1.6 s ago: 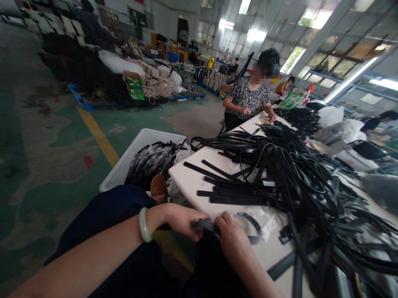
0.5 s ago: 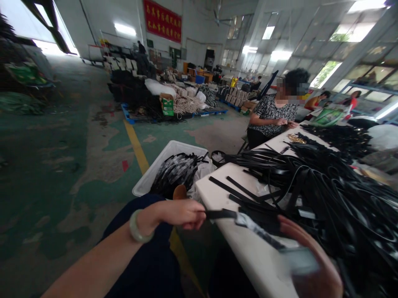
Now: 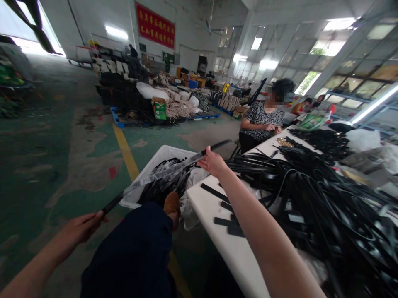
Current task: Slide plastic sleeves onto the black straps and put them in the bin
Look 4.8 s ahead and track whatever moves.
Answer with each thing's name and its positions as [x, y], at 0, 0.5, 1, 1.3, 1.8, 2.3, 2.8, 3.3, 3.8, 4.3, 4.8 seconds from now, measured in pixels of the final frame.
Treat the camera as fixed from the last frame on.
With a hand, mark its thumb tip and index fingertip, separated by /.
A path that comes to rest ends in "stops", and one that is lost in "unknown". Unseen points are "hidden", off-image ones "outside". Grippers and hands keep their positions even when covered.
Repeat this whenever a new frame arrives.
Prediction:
clear plastic sleeve: hidden [292, 262] [292, 262] [282, 272] outside [213, 246] [205, 247] [205, 249] [227, 252] [229, 263] [181, 230]
black strap: hidden hidden hidden hidden [284, 244] [277, 239] [267, 237] [295, 261] [290, 258] [291, 265] [255, 271]
left hand: [107, 213]/[109, 225] [200, 205]/[205, 192] [248, 280]/[261, 267] [248, 285]/[264, 264] outside [239, 239]/[234, 244] [236, 235]/[225, 235] [236, 241]/[226, 240] [234, 265]/[231, 262] [229, 262]/[229, 265] [226, 264]/[227, 271]
right hand: [206, 150]/[200, 155] [266, 295]/[286, 275] outside/[293, 280] outside [263, 283]/[254, 277] [254, 234]/[250, 226] [268, 240]/[263, 240] [255, 247]/[253, 257] [240, 263]/[242, 266] [244, 276]/[247, 276] [264, 277]/[266, 288]

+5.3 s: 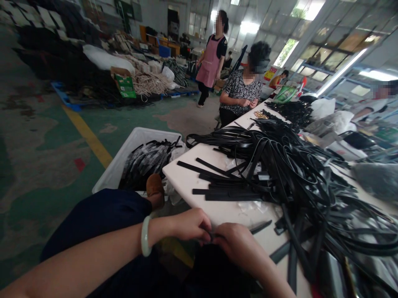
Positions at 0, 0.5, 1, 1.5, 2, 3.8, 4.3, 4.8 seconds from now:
clear plastic sleeve: [202, 238] [179, 234] [211, 223] [205, 229] [244, 231] [130, 153] hidden hidden
black strap: [227, 237] [230, 223] [223, 219] [217, 224] [244, 231] [134, 152] hidden hidden
left hand: [207, 240]/[206, 243] [203, 232]/[201, 234] [199, 249]/[210, 236] [189, 241]/[184, 244] [198, 242]/[193, 244] unknown
right hand: [221, 237]/[219, 239] [261, 213]/[242, 204] [239, 205]/[221, 211] [222, 227]/[217, 218] [213, 233]/[209, 236] [170, 136]/[173, 137] unknown

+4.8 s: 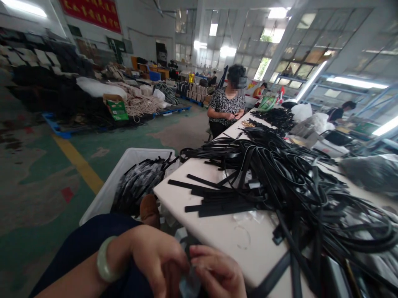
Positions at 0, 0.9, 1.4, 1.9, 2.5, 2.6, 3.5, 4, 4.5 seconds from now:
clear plastic sleeve: [190, 277] [177, 231] [161, 232] [167, 238] [197, 221] [198, 222] [199, 241] [203, 255] [196, 237]
black strap: [227, 212] [209, 245] [254, 235] [267, 178] [259, 232] [259, 232] [258, 239] [249, 228] [232, 235]
left hand: outside [192, 206]/[187, 213] [184, 198]/[178, 208] [190, 202]/[186, 210] [200, 221]/[197, 226] [200, 224]/[197, 228] [201, 244]/[201, 245] [198, 255]/[200, 256] [197, 244]/[199, 245]
right hand: [198, 272]/[191, 267] [229, 260]/[226, 261] [266, 223]/[279, 234] [279, 170]/[287, 182] [227, 265]/[221, 240] [230, 267]/[224, 248] [210, 240]/[212, 251] [218, 264]/[223, 260] [227, 245]/[232, 247]

